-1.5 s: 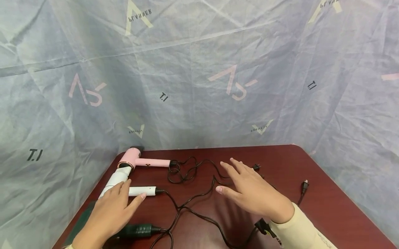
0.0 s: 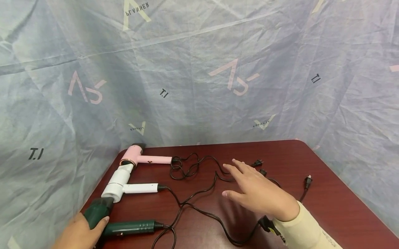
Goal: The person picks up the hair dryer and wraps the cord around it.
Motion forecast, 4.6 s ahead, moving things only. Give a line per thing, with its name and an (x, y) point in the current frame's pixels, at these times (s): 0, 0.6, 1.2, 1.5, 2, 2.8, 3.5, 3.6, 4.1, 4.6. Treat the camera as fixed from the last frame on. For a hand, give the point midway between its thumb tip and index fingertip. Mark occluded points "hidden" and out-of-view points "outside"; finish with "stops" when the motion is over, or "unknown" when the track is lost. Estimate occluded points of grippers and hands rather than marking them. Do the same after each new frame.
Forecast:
dark green hair dryer with black cord: (111, 229) (110, 229) (111, 224) (115, 217) (131, 189) (145, 163) (161, 149) (163, 148) (172, 157) (180, 169)
left hand: (95, 223) (96, 225) (94, 215) (96, 203) (114, 179) (125, 148) (142, 134) (145, 134) (154, 138) (166, 144)
right hand: (224, 180) (225, 183) (226, 184) (227, 183) (227, 175) (225, 184) (230, 181) (227, 182) (222, 188) (235, 171)

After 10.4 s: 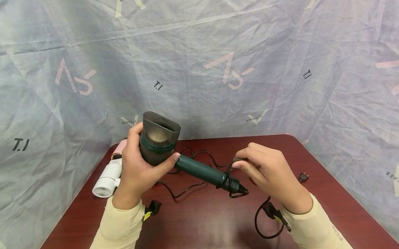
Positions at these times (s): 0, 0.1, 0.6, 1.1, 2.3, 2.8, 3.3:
dark green hair dryer with black cord: (183, 163) (184, 165) (184, 169) (180, 165) (174, 154) (169, 149) (170, 148)
left hand: (165, 140) (166, 141) (166, 144) (162, 141) (151, 132) (145, 129) (144, 129)
right hand: (235, 166) (235, 167) (233, 170) (227, 171) (211, 177) (210, 184) (213, 193)

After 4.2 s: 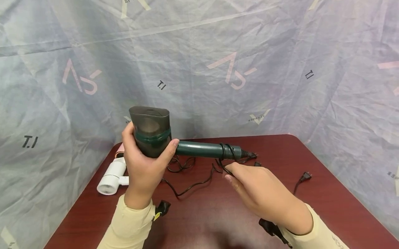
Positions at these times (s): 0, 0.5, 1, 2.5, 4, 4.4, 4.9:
dark green hair dryer with black cord: (183, 148) (187, 153) (188, 157) (186, 157) (185, 153) (178, 148) (170, 144)
left hand: (161, 131) (166, 132) (171, 135) (167, 135) (166, 133) (157, 129) (147, 125)
right hand: (228, 179) (229, 173) (233, 170) (230, 168) (225, 173) (217, 174) (218, 185)

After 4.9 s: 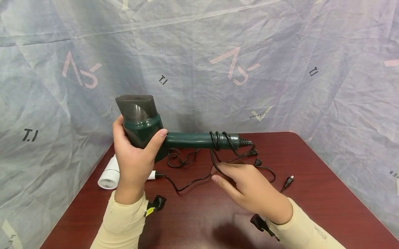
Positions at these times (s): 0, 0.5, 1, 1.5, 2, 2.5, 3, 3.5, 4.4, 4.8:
dark green hair dryer with black cord: (173, 140) (179, 142) (184, 145) (189, 149) (193, 155) (194, 160) (195, 164) (194, 163) (191, 155) (189, 151)
left hand: (149, 121) (157, 123) (163, 125) (168, 128) (176, 133) (177, 136) (178, 139) (178, 139) (172, 133) (169, 130)
right hand: (220, 181) (219, 177) (223, 176) (226, 172) (229, 168) (231, 164) (232, 163) (231, 162) (222, 167) (235, 163)

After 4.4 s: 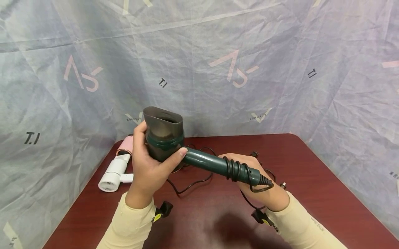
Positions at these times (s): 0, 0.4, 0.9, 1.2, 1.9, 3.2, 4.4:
dark green hair dryer with black cord: (191, 156) (188, 152) (185, 149) (185, 148) (182, 145) (193, 156) (196, 170)
left hand: (171, 135) (168, 132) (163, 130) (161, 130) (158, 128) (175, 135) (181, 144)
right hand: (222, 168) (234, 164) (214, 172) (216, 179) (222, 187) (232, 170) (229, 170)

